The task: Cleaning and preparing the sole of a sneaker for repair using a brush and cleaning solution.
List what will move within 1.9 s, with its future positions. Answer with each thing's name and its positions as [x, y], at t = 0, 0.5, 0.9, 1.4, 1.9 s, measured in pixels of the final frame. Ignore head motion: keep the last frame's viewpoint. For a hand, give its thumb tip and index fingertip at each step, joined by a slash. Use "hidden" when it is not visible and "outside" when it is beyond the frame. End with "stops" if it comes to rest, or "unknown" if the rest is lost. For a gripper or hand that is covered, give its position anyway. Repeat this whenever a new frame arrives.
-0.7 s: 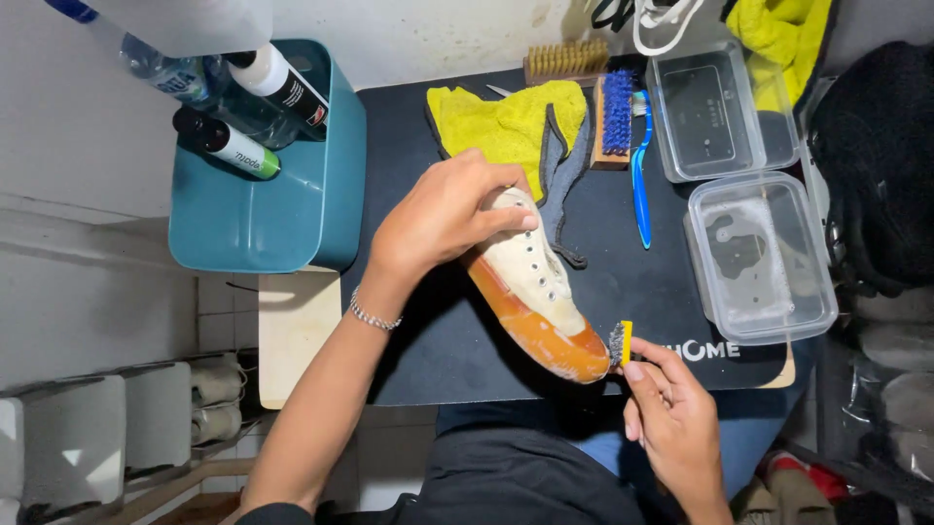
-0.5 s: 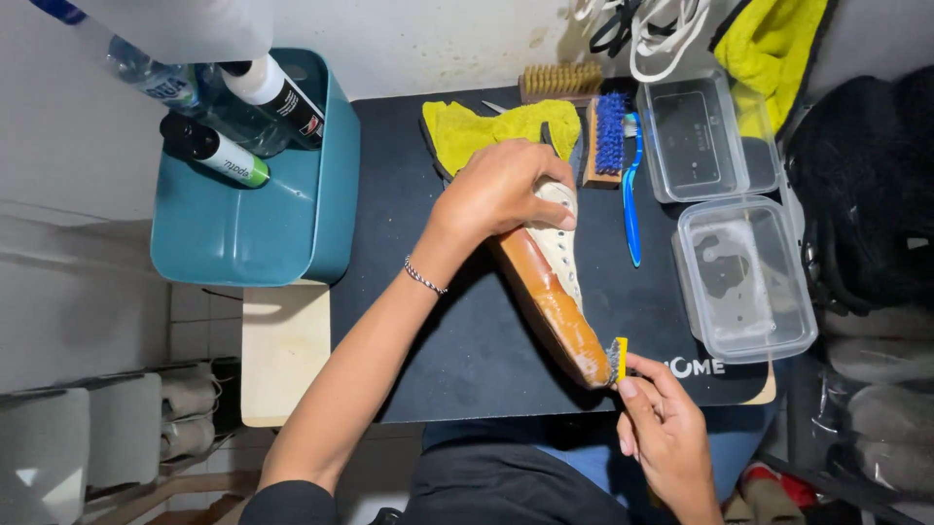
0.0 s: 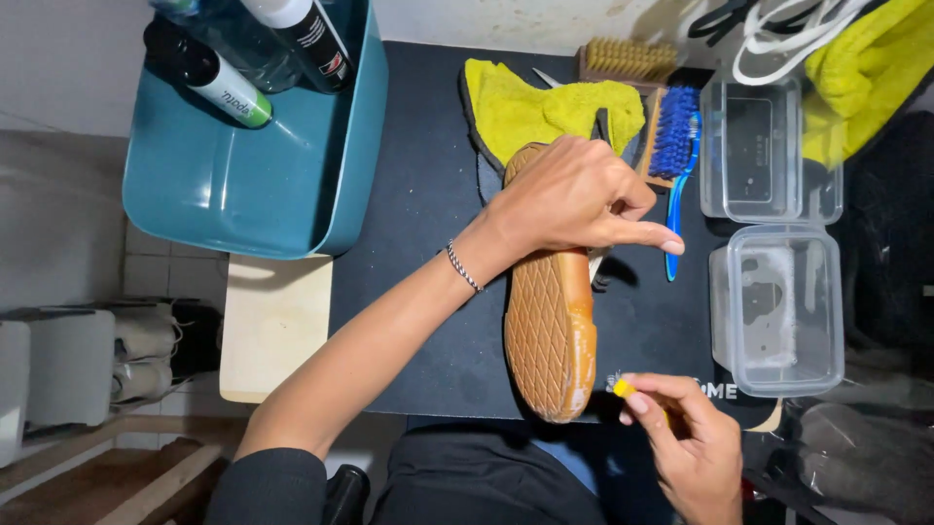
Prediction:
yellow toothbrush: [636, 398] [634, 379] [637, 356] [645, 332] [647, 377]
left hand: [681, 248]/[593, 214] [653, 200]/[578, 216] stops
right hand: [631, 399]/[628, 384] [601, 382]/[633, 380] [594, 373]/[609, 370] [603, 340]/[610, 334] [603, 388]/[610, 385]

